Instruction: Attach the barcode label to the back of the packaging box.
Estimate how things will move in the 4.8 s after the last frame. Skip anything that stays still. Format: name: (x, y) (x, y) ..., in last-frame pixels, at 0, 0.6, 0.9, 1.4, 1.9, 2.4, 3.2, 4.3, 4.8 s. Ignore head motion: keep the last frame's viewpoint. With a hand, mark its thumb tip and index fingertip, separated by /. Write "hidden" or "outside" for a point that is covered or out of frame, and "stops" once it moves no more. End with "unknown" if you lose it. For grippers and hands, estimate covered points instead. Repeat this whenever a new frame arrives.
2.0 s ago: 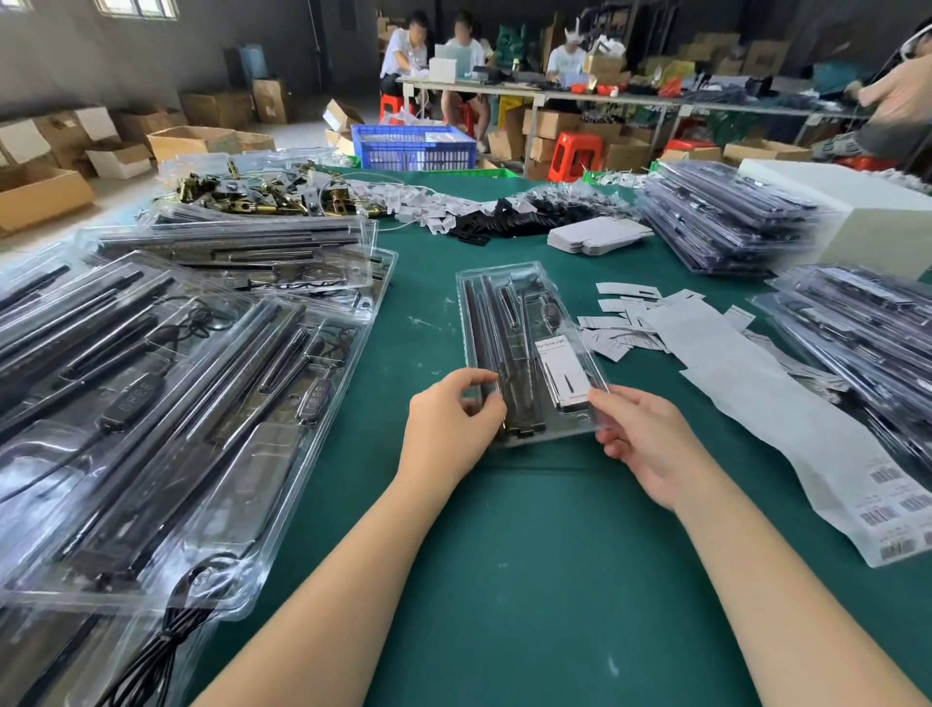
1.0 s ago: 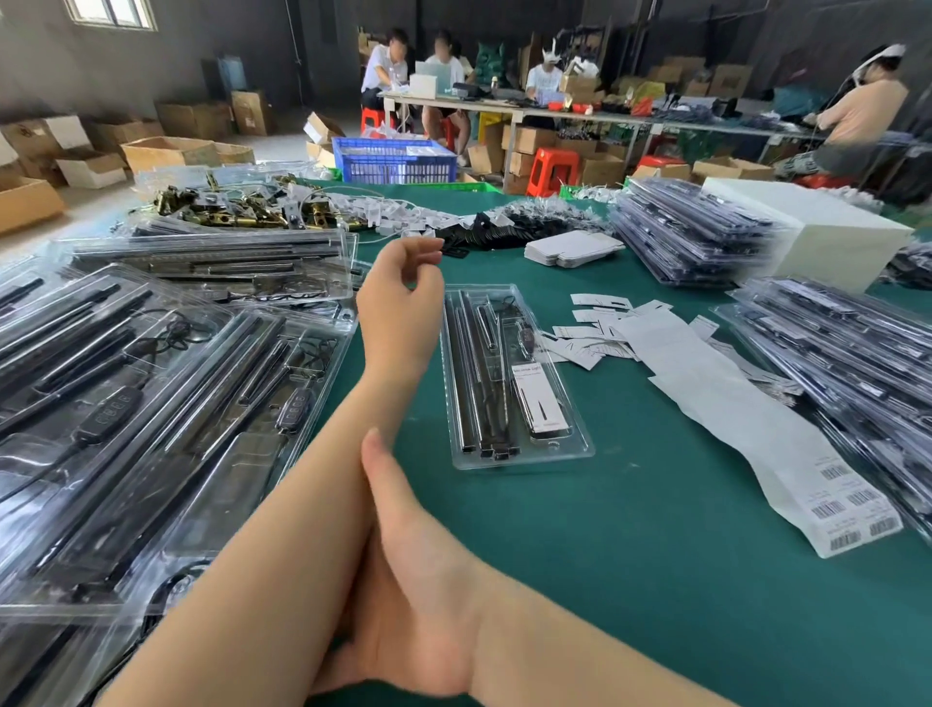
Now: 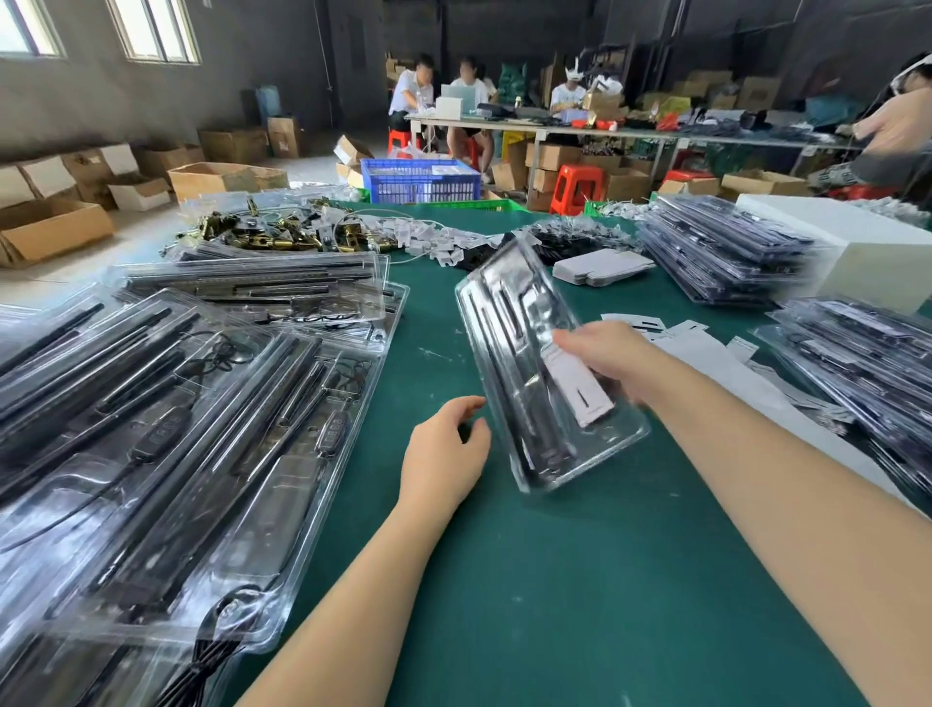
clear plastic grow light package: (542, 364) (566, 402) (567, 410) (572, 414) (570, 417) (569, 403) (532, 445) (531, 462) (532, 460)
left hand: (475, 421)/(479, 395) (504, 408)/(501, 382) (519, 423)/(514, 394) (521, 397)/(518, 404) (516, 403)/(519, 399) (521, 395)/(498, 355) (501, 418)/(494, 398) (506, 430)/(503, 411) (506, 430)/(504, 411)
right hand: (551, 328)/(562, 352) (620, 423)/(621, 424) (622, 431)/(616, 418) (569, 428)/(569, 391) (564, 434)/(565, 396) (552, 404)/(561, 374) (598, 396)/(583, 378) (574, 433)/(569, 396) (576, 420)/(575, 394)

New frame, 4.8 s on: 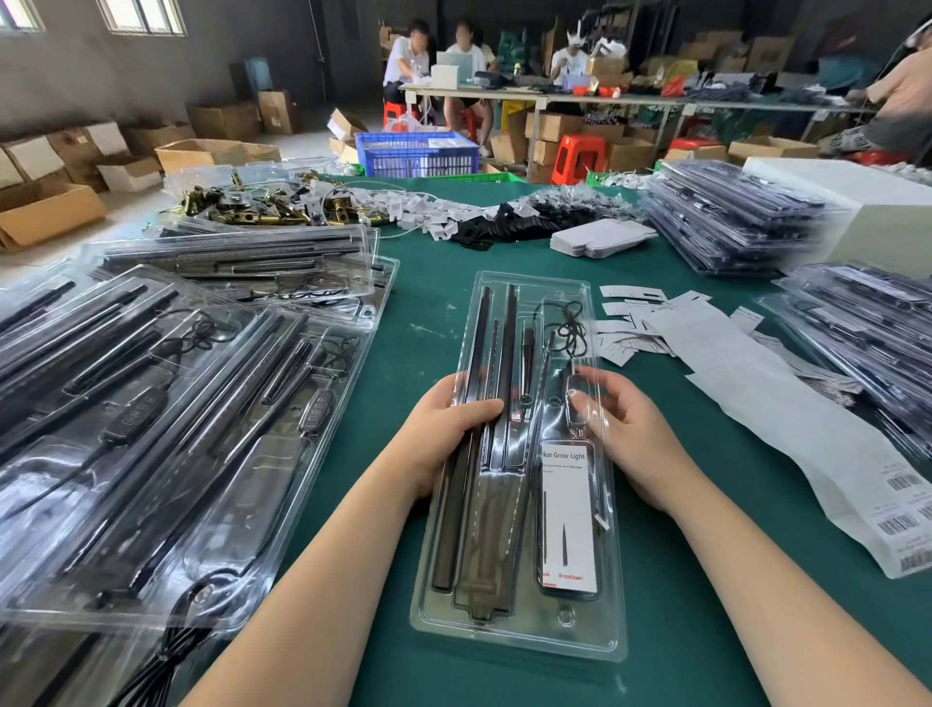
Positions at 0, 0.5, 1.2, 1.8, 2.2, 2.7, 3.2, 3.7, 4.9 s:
right hand: (571, 395)/(570, 368) (574, 402)/(571, 362) (572, 407)/(572, 380) (574, 405)/(565, 390) (566, 408)/(565, 396) (566, 414)/(568, 391) (567, 401)/(562, 384) (585, 390)/(562, 367) (600, 373)/(565, 376)

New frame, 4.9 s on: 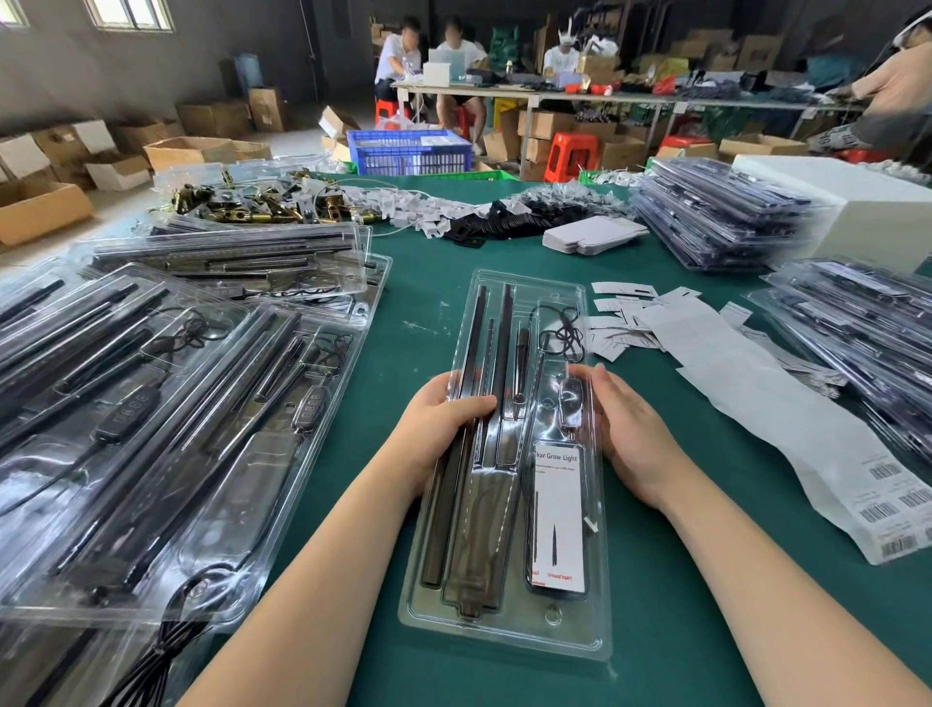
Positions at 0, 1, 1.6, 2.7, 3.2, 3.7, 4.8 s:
clear plastic grow light package: (517, 437) (525, 438) (536, 413) (513, 334) (519, 329) (519, 334) (526, 342)
left hand: (490, 402)/(489, 384) (498, 402)/(496, 386) (454, 351)/(520, 383) (495, 378)/(502, 371) (497, 377)/(500, 360) (501, 380)/(498, 366) (500, 384)/(504, 368)
right hand: (591, 367)/(557, 370) (583, 358)/(552, 393) (610, 350)/(593, 371) (550, 383)/(532, 375) (564, 377)/(533, 368) (553, 372)/(544, 376) (552, 375)/(540, 371)

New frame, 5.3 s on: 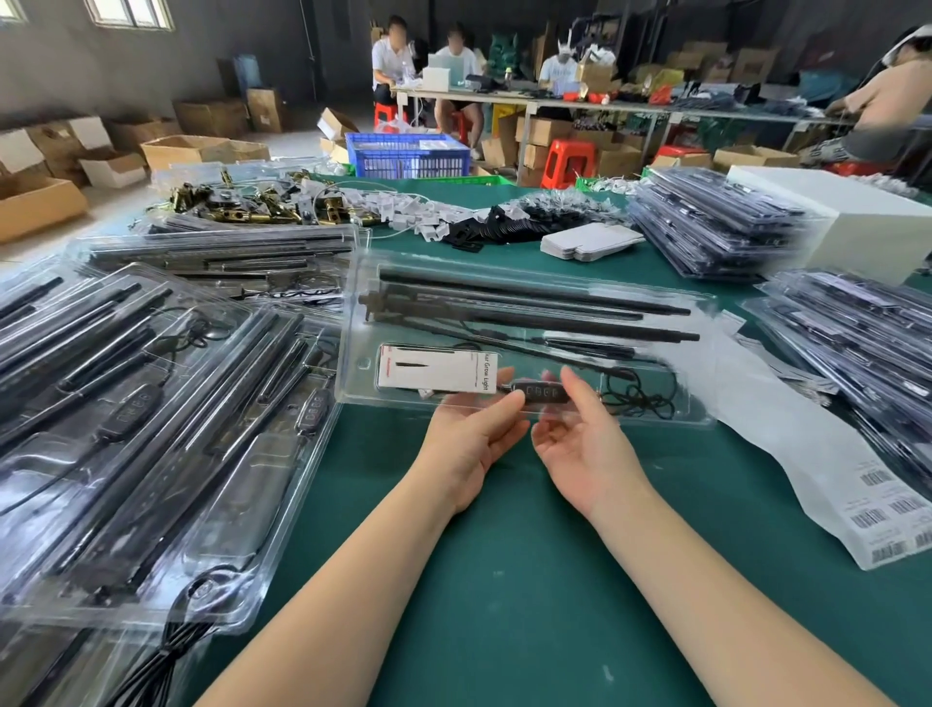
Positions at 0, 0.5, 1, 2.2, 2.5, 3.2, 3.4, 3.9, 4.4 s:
clear plastic grow light package: (527, 338) (496, 339) (502, 339) (611, 338) (590, 333) (566, 326) (563, 330) (650, 260) (568, 351)
left hand: (521, 399)/(516, 374) (498, 389)/(493, 369) (501, 394)/(497, 372) (457, 375)/(458, 368) (445, 374)/(445, 366) (442, 383)/(454, 367) (441, 387)/(454, 371) (465, 367)/(477, 367) (366, 359)/(343, 334)
right hand: (556, 371)/(549, 375) (504, 362)/(503, 361) (509, 366)/(506, 366) (606, 361)/(612, 355) (594, 354)/(597, 353) (604, 352)/(583, 358) (604, 357)/(583, 358) (652, 284)/(652, 280) (595, 388)/(546, 341)

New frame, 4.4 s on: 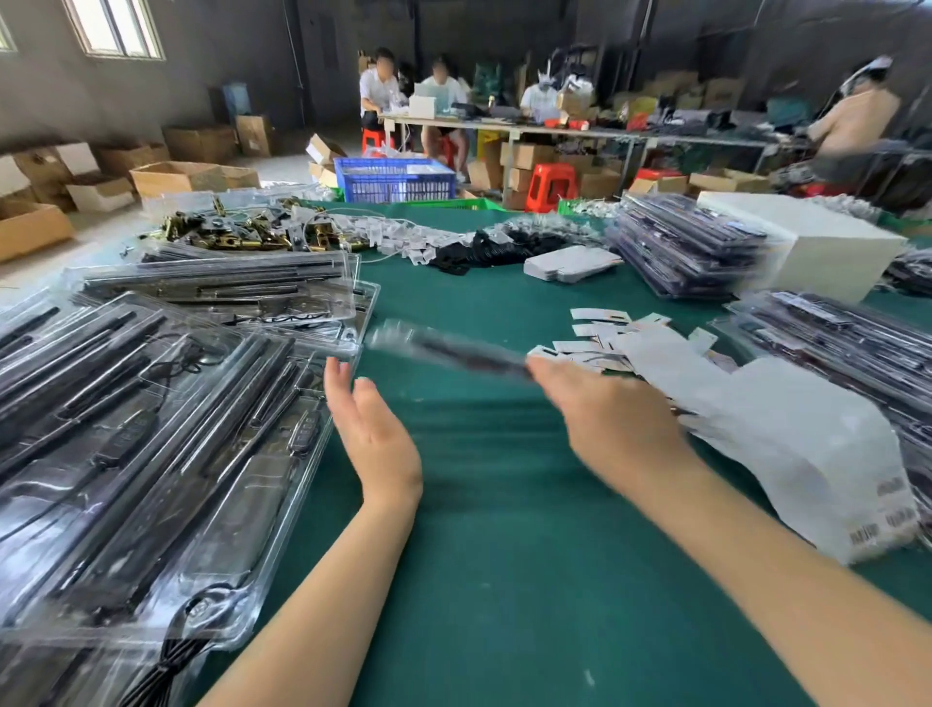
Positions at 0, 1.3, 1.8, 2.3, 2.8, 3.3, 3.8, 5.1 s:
clear plastic grow light package: (546, 372) (525, 430) (533, 428) stops
long white barcode sticker strip: (786, 430) (702, 315) (646, 371) (562, 458) (530, 385) (499, 387) (500, 388) (518, 385)
small barcode label: hidden hidden hidden hidden hidden (481, 439) (491, 416) hidden
left hand: (357, 382)/(335, 359) (517, 448)/(522, 423) (496, 406)/(483, 363) (477, 403)/(465, 425) (503, 434)/(486, 454) (461, 380)/(453, 419) (486, 412)/(467, 366) (499, 412)/(508, 400)
right hand: (573, 405)/(527, 362) (778, 351)/(777, 346) unknown

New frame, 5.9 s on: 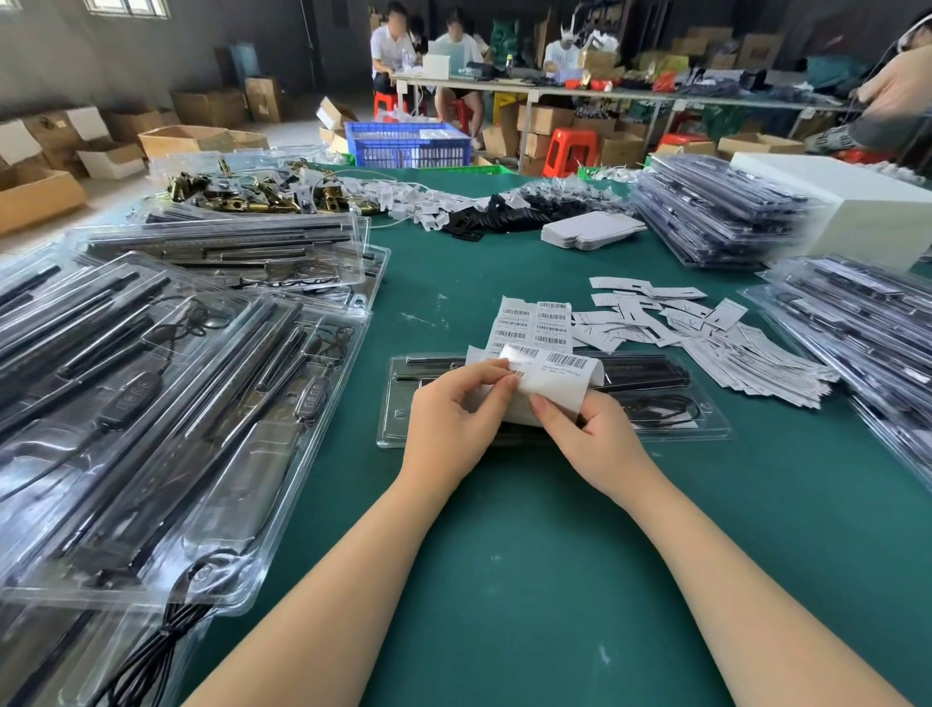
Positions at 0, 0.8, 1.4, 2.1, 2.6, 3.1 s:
long white barcode sticker strip: (536, 354) (718, 280) (698, 329) stops
small barcode label: (502, 379) (443, 354) (471, 360) (485, 334) (473, 383) (459, 402)
left hand: (514, 381)/(520, 381) (409, 344)/(423, 354) (448, 344)/(459, 350) (475, 354)/(473, 347) (443, 382)/(437, 362) (448, 375)/(449, 376)
right hand: (528, 400)/(514, 373) (804, 316)/(771, 325) (654, 339)/(652, 353) (499, 333)/(498, 350) (487, 378)/(486, 394) (471, 393)/(489, 405)

